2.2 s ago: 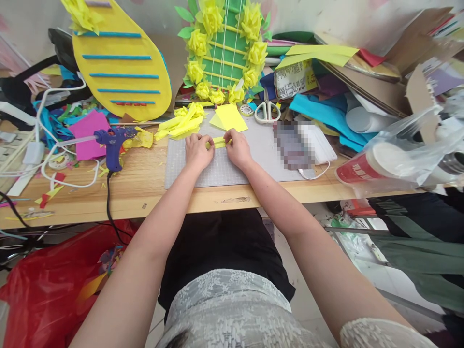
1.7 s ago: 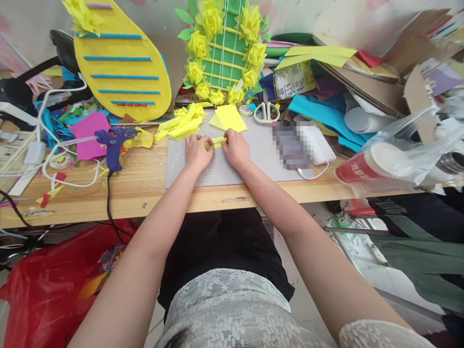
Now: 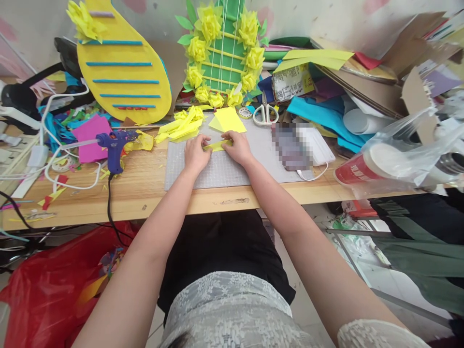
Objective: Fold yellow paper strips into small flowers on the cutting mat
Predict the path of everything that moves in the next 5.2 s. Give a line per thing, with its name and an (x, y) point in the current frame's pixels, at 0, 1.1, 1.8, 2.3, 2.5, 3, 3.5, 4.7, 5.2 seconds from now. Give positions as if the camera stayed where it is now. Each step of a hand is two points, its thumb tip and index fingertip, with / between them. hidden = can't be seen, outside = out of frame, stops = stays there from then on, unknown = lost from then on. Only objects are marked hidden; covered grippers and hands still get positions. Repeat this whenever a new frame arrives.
left hand: (209, 150)/(210, 141) (212, 151)/(213, 147) (216, 145)/(213, 142) (218, 147)/(214, 143) (217, 148)/(213, 144) (221, 148)/(212, 144) (218, 149)/(213, 146) (215, 142)/(212, 147) (211, 145)/(208, 148)
right hand: (225, 146)/(221, 139) (222, 149)/(220, 144) (222, 136)/(226, 133) (217, 140)/(225, 132) (220, 137)/(227, 131) (215, 141)/(224, 130) (225, 127)/(229, 129) stops

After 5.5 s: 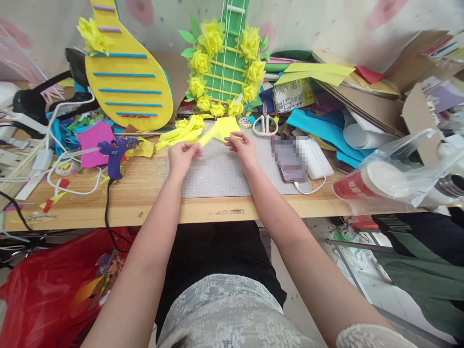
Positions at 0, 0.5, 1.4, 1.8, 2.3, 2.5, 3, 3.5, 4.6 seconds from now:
yellow paper strip: (207, 137) (167, 138) hidden hidden hidden hidden hidden hidden hidden
yellow paper square: (219, 134) (219, 134) (215, 152) (217, 152) stops
left hand: (194, 144)/(194, 146) (158, 138)/(158, 135) (206, 159)/(212, 143) (207, 157)/(207, 144) (205, 152)/(200, 138) (204, 152)/(199, 139) (206, 152)/(206, 145) (208, 151)/(209, 151) (214, 154)/(213, 152)
right hand: (230, 133)/(232, 135) (227, 151)/(223, 144) (224, 155)/(220, 150) (229, 157)/(226, 148) (229, 153)/(229, 144) (229, 152)/(230, 144) (229, 151)/(230, 143) (232, 152)/(231, 143) (226, 148)/(230, 140)

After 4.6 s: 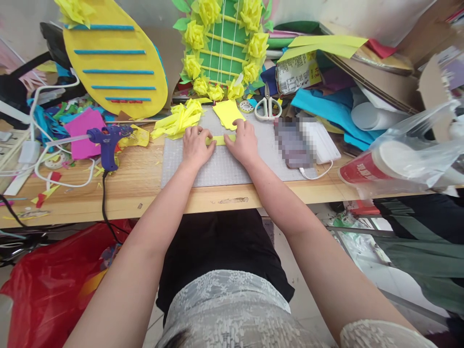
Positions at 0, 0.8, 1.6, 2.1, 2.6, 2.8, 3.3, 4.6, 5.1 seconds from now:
left hand: (214, 142)/(212, 140) (213, 143)/(213, 139) (199, 145)/(204, 132) (206, 139)/(204, 128) (210, 138)/(205, 131) (205, 139)/(205, 133) (207, 147)/(209, 144) (211, 147)/(210, 146) (211, 146)/(213, 145)
right hand: (226, 135)/(230, 126) (225, 141)/(216, 138) (225, 143)/(214, 136) (228, 137)/(217, 127) (222, 142)/(215, 141) (225, 145)/(217, 144) (217, 146)/(215, 148) (219, 143)/(216, 141) (224, 144)/(219, 137)

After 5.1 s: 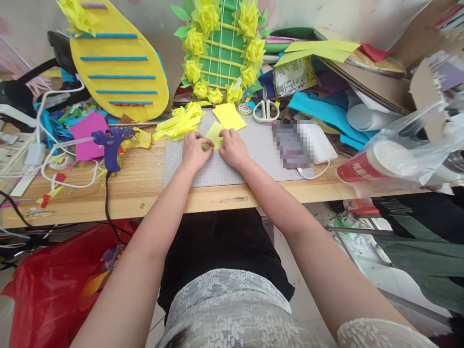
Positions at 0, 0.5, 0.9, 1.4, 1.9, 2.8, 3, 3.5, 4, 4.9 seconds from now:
left hand: (211, 147)/(213, 146) (213, 148)/(213, 146) (200, 148)/(209, 144) (209, 150)/(215, 151) (207, 147)/(212, 138) (206, 146)/(209, 138) (207, 146)/(210, 144) (207, 146)/(211, 146) (211, 147)/(210, 146) (204, 146)/(206, 145)
right hand: (224, 146)/(219, 138) (220, 147)/(217, 140) (224, 142)/(222, 135) (224, 148)/(215, 140) (215, 148)/(214, 143) (216, 147)/(212, 143) (216, 148)/(212, 144) (217, 147)/(213, 143) (217, 147)/(211, 143) (220, 150)/(212, 143)

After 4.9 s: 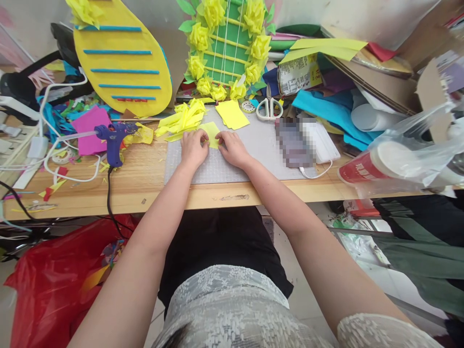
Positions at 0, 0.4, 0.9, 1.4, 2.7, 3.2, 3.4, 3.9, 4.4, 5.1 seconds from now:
left hand: (206, 144)/(208, 142) (197, 145)/(208, 133) (213, 143)/(219, 127) (205, 138)/(206, 125) (207, 146)/(213, 144) (208, 146)/(213, 144) (208, 146)/(213, 145) (211, 147)/(218, 142) stops
right hand: (222, 147)/(214, 140) (223, 145)/(217, 136) (229, 141)/(219, 135) (222, 136)/(216, 126) (223, 142)/(220, 135) (223, 140)/(222, 133) (223, 139)/(222, 133) (223, 139)/(222, 134) (226, 138)/(224, 132) (230, 139)/(225, 133)

